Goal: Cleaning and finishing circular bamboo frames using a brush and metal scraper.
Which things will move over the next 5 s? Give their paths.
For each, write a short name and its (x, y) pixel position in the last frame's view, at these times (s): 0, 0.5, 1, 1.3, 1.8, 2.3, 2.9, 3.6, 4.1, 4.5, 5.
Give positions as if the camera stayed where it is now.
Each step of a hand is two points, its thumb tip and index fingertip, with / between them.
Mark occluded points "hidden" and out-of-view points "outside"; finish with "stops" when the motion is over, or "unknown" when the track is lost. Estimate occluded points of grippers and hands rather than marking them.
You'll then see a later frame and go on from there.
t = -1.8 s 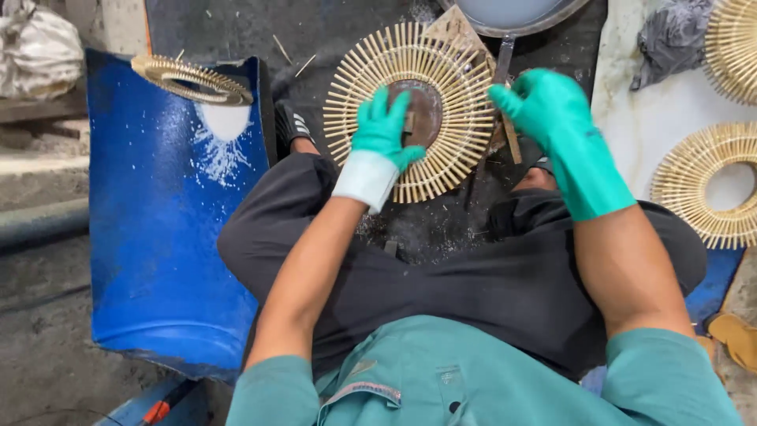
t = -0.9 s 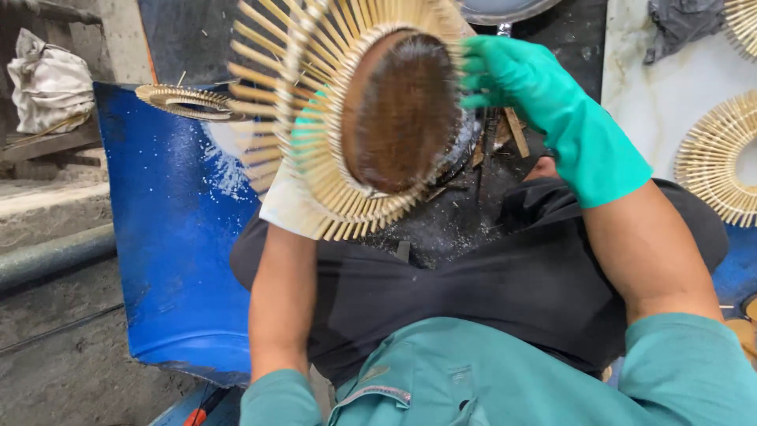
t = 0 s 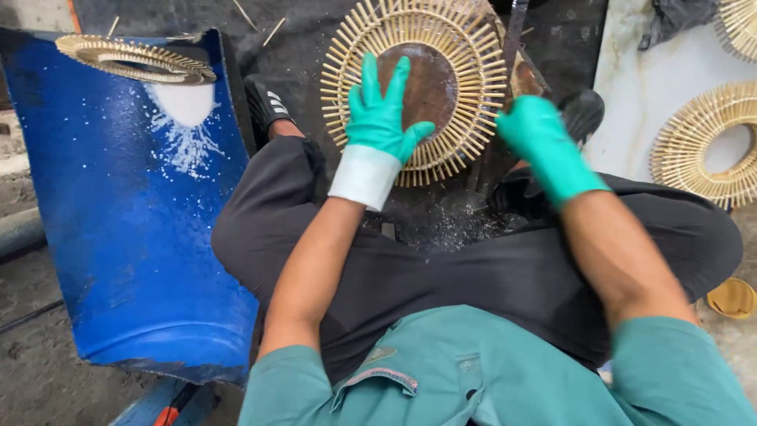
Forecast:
round bamboo frame with brown center disc: (414, 91) (411, 87) (416, 80) (426, 87) (425, 86) (439, 89) (440, 95) (441, 99) (436, 101) stops
long flat metal scraper: (503, 95) (509, 85) (590, 203) (542, 225) (569, 233) (665, 246) (568, 234) (624, 247) (549, 212) (543, 213) (549, 216)
left hand: (429, 131)/(401, 60) (427, 120)/(390, 58) (435, 114)/(416, 41) (433, 124)/(434, 48) (423, 131)/(441, 64) (458, 124)/(446, 54) (454, 135)/(457, 68) (448, 135)/(441, 64) (445, 136)/(445, 66) (447, 136)/(443, 64) (452, 140)/(433, 67)
right hand: (502, 114)/(515, 116) (495, 111)/(510, 110) (569, 161)/(565, 143) (485, 177)/(480, 159) (495, 178)/(493, 162) (598, 171)/(664, 114) (541, 198)/(536, 166) (582, 193)/(576, 160) (533, 182)/(526, 158) (529, 186)/(518, 163) (539, 184)/(530, 161)

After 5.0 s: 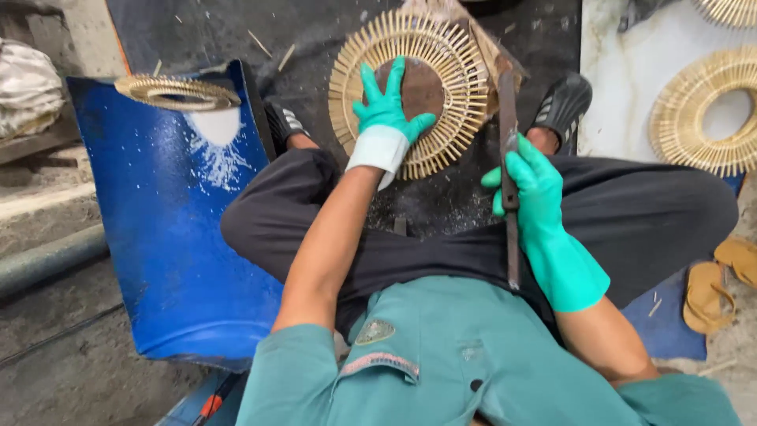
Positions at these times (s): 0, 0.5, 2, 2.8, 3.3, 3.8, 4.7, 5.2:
round bamboo frame with brown center disc: (409, 93) (409, 89) (423, 104) (409, 105) (411, 108) (409, 108) (407, 108) (412, 101)
long flat metal scraper: (510, 180) (509, 178) (467, 37) stops
left hand: (433, 126)/(404, 59) (428, 128)/(408, 58) (412, 29)/(395, 30) (400, 121)/(359, 55) (376, 121)/(349, 73) (401, 109)/(369, 40) (385, 113)/(339, 59) (400, 112)/(354, 47)
right hand: (513, 155)/(507, 135) (510, 153)/(505, 131) (428, 41)/(455, 44) (400, 44)/(430, 43) unknown

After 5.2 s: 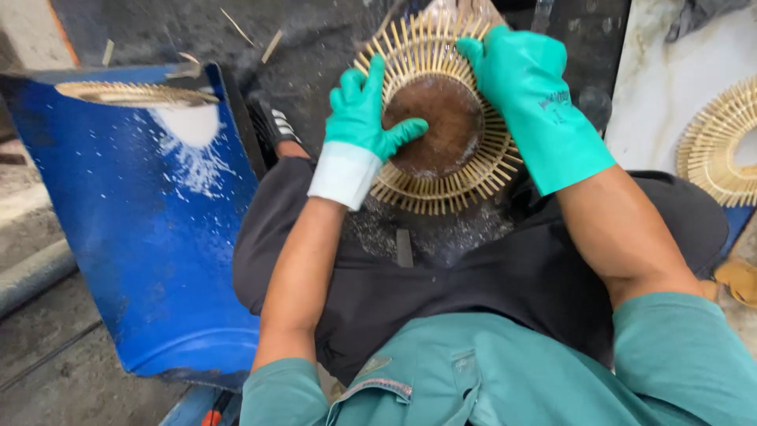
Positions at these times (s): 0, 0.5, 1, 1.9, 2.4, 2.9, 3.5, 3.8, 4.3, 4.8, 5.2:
round bamboo frame with brown center disc: (435, 120) (428, 125) (430, 125) (429, 125) (423, 121) (425, 118) (420, 108) (425, 109) (429, 118) (422, 126) (422, 126)
left hand: (424, 134)/(374, 58) (421, 135)/(371, 66) (385, 123)/(351, 83) (412, 133)/(367, 59) (415, 139)/(369, 54) (414, 131)/(365, 56) (364, 105)/(325, 71) (333, 100)/(342, 103) (328, 110)/(345, 120) (332, 127)/(312, 118) (333, 114)/(314, 98)
right hand: (461, 48)/(497, 58) (457, 61)/(494, 63) outside/(552, 23) (495, 17)/(510, 18) (466, 54)/(499, 62) (487, 57)/(517, 72) (535, 23)/(535, 46) (557, 49)/(557, 70) (480, 95)/(498, 96) outside/(591, 11) outside/(565, 22)

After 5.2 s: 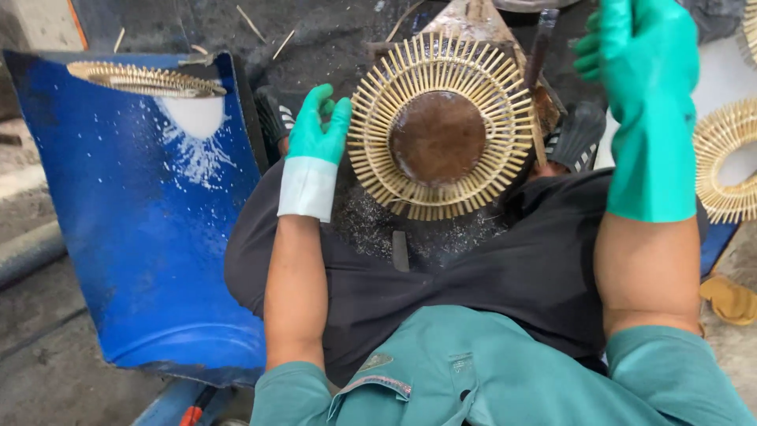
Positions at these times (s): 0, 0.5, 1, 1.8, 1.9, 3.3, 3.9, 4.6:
round bamboo frame with brown center disc: (439, 131) (439, 131) (439, 131) (439, 119) (442, 126) (553, 113) (402, 107) (410, 97)
long flat metal scraper: (529, 101) (529, 101) (529, 101) (529, 101) (529, 101) hidden (492, 94) (526, 80)
left hand: (347, 106)/(328, 89) (360, 112)/(340, 88) (374, 104)/(335, 71) (443, 144)/(406, 63) (442, 142)/(399, 56) (540, 135)/(541, 88) (401, 112)/(391, 80) (429, 139)/(415, 60)
right hand: outside/(594, 25) outside/(591, 24) (586, 30)/(593, 49) (495, 120)/(523, 130) (497, 64)/(527, 72) (554, 18)/(518, 39) (483, 92)/(504, 89) (502, 101)/(508, 94)

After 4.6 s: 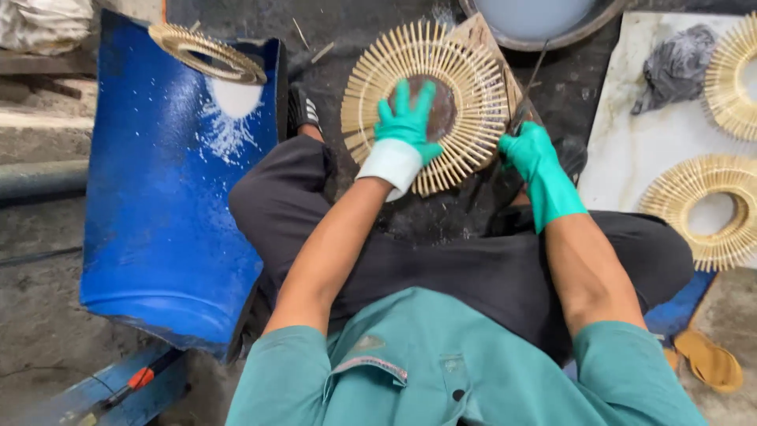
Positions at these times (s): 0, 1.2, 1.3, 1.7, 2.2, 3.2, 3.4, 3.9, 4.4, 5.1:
round bamboo frame with brown center disc: (425, 108) (448, 96) (447, 100) (450, 102) (443, 97) (446, 101) stops
long flat metal scraper: (518, 121) (542, 217) (543, 199) (518, 148) (512, 135) (523, 209) (531, 204) (524, 215) (525, 206) (527, 207)
left hand: (434, 153)/(432, 84) (453, 135)/(438, 75) (457, 140)/(434, 77) (450, 148)/(429, 81) (450, 138)/(422, 78) (455, 143)/(430, 74) (453, 144)/(433, 75) (459, 142)/(438, 76) (462, 141)/(440, 71) (462, 139)/(451, 73)
right hand: (498, 139)/(503, 136) (543, 181)/(553, 163) (539, 159)/(551, 145) (508, 120)/(519, 109) (498, 120)/(520, 116) (531, 185)/(533, 170) (537, 181)/(539, 165) (528, 184)/(527, 173) (533, 180)/(535, 166) (535, 178)/(536, 164)

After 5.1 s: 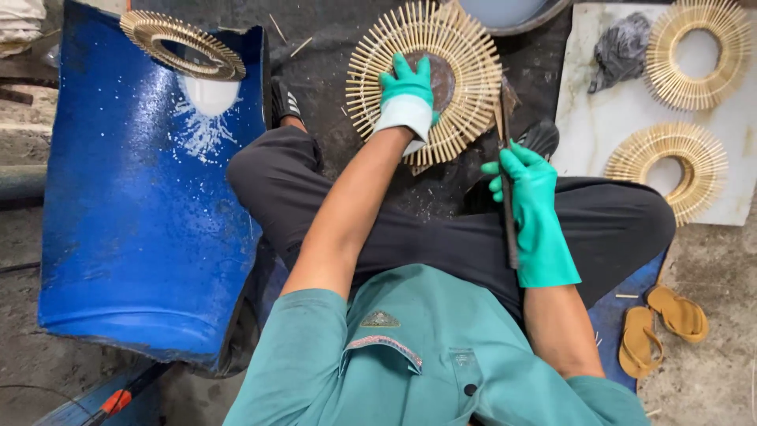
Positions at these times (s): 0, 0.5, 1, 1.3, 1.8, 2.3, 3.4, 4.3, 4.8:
left hand: (437, 121)/(424, 56) (436, 122)/(428, 57) (426, 107)/(433, 59) (437, 114)/(435, 59) (429, 99)/(439, 65) (438, 112)/(443, 66) (433, 114)/(411, 58) (430, 113)/(424, 57) (431, 107)/(431, 54)

